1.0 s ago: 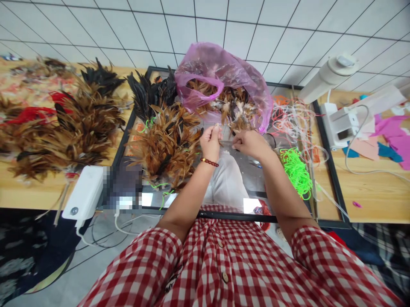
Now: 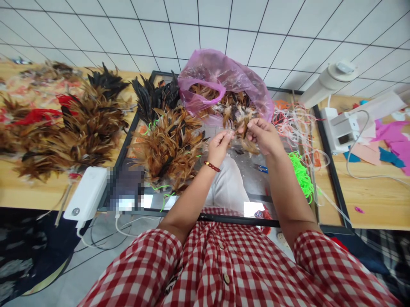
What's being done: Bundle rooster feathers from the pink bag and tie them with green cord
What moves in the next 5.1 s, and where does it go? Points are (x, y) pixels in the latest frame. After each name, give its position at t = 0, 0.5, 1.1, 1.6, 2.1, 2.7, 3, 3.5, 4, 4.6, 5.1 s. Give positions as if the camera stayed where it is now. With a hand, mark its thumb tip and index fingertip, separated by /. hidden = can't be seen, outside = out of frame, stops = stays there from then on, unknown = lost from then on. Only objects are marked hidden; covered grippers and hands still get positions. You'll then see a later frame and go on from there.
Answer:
left hand: (232, 132)/(233, 138) (225, 130)/(226, 137) (236, 138)/(237, 143) (226, 130)/(228, 136) (229, 128)/(230, 137) (232, 131)/(231, 137) (236, 134)/(235, 143) (233, 132)/(233, 139) (225, 127)/(226, 135) (231, 131)/(231, 138) (232, 130)/(232, 137)
right hand: (244, 124)/(249, 128) (254, 113)/(257, 123) (243, 119)/(244, 122) (241, 126)/(241, 134) (225, 148)/(230, 153) (234, 138)/(235, 141) (236, 136)/(233, 138) (243, 143)/(240, 146) (236, 142)/(240, 143) (238, 131)/(243, 132) (225, 143)/(235, 146)

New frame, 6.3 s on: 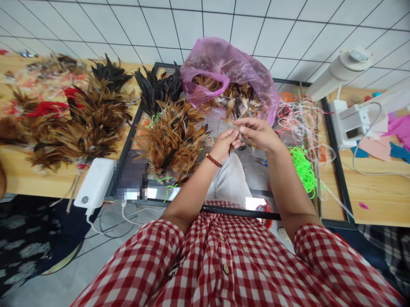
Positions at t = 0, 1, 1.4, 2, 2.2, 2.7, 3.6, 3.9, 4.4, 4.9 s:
small bundle of brown feathers: (236, 139) (222, 137) (220, 137) (223, 137) (235, 136) (231, 136) (230, 133) (236, 137) (233, 142) (220, 136)
tan feather: hidden hidden hidden (232, 137) (237, 130) (241, 127) (240, 141) hidden hidden hidden
left hand: (242, 125)/(238, 139) (220, 117)/(221, 128) (214, 118)/(218, 128) (222, 117)/(224, 129) (240, 129)/(237, 137) (234, 126)/(234, 135) (231, 126)/(235, 131) (240, 128)/(240, 138) (244, 127)/(240, 139) (219, 116)/(220, 127)

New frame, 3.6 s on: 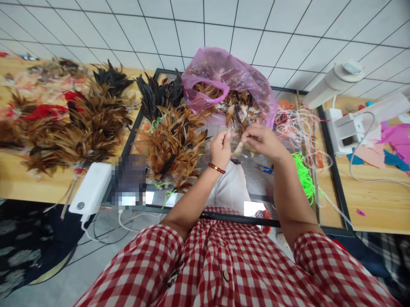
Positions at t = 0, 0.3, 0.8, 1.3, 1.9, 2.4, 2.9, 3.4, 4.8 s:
small bundle of brown feathers: (229, 139) (236, 143) (233, 149) (219, 142) (223, 143) (230, 144) (233, 148) (234, 151) (233, 148)
left hand: (231, 132)/(235, 138) (240, 135)/(239, 144) (244, 134)/(240, 145) (219, 123)/(220, 134) (220, 128)/(222, 135) (229, 127)/(229, 137) (234, 128)/(231, 143) (236, 129)/(231, 146) (238, 130)/(235, 143)
right hand: (243, 137)/(241, 141) (240, 133)/(238, 138) (238, 136)/(236, 136) (239, 135)/(239, 135) (242, 136)/(240, 137) (239, 136)/(236, 138) (238, 130)/(236, 130) (240, 132)/(242, 136) (236, 137)/(234, 130)

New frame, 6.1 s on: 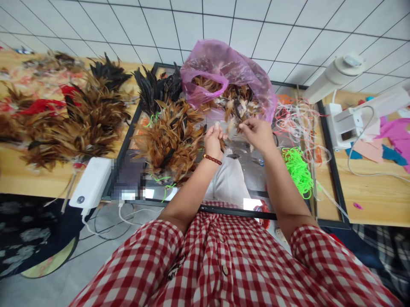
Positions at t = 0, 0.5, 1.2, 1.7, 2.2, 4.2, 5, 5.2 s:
small bundle of brown feathers: (222, 139) (224, 138) (229, 138) (230, 139) (232, 139) (230, 139) (231, 135) (234, 137)
tan feather: (238, 125) (231, 125) (250, 121) hidden hidden hidden hidden hidden
left hand: (217, 119)/(219, 131) (222, 118)/(223, 129) (233, 123)/(231, 134) (235, 126)/(234, 134) (236, 124)/(234, 135) (230, 126)/(230, 132) (234, 124)/(231, 136) (240, 127)/(236, 138)
right hand: (240, 127)/(240, 128) (232, 132)/(234, 135) (261, 107)/(255, 114) (231, 131)/(230, 133) (236, 128)/(236, 127) (232, 137)/(228, 134) (229, 127)/(235, 129) (232, 125)/(238, 129)

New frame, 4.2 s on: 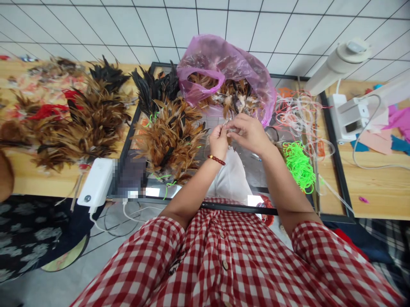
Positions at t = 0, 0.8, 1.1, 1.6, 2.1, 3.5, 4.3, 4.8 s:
small bundle of brown feathers: (229, 135) (229, 131) (232, 133) (230, 140) (231, 139) (237, 135) (246, 140) (257, 117)
left hand: (228, 122)/(228, 128) (231, 120)/(229, 132) (238, 123)/(235, 134) (233, 121)/(231, 131) (232, 119)/(231, 130) (226, 121)/(229, 126) (252, 143)/(246, 149) (244, 130)/(240, 127)
right hand: (230, 133)/(226, 131) (226, 123)/(233, 125) (230, 121)/(236, 125) (351, 174)/(350, 192) (283, 232)/(280, 235) (257, 133)/(257, 139) (251, 144)/(245, 141) (253, 136)/(256, 140)

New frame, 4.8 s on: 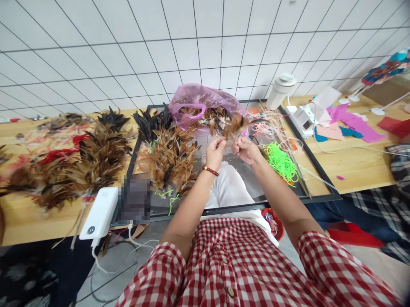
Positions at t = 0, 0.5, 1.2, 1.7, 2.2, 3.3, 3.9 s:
small bundle of brown feathers: (235, 128) (236, 142) (224, 147) (228, 152) (235, 160) (219, 159) (224, 163)
left hand: (228, 140)/(225, 139) (241, 156)/(236, 159) (227, 151)/(226, 154) (228, 154)/(226, 160) (232, 148)/(228, 152) (215, 144)/(216, 147) (221, 148)/(222, 151)
right hand: (235, 141)/(240, 145) (236, 158)/(238, 160) (226, 155)/(218, 151) (229, 152)/(225, 155) (223, 150)/(230, 155) (263, 154)/(265, 154) (255, 149)/(260, 149)

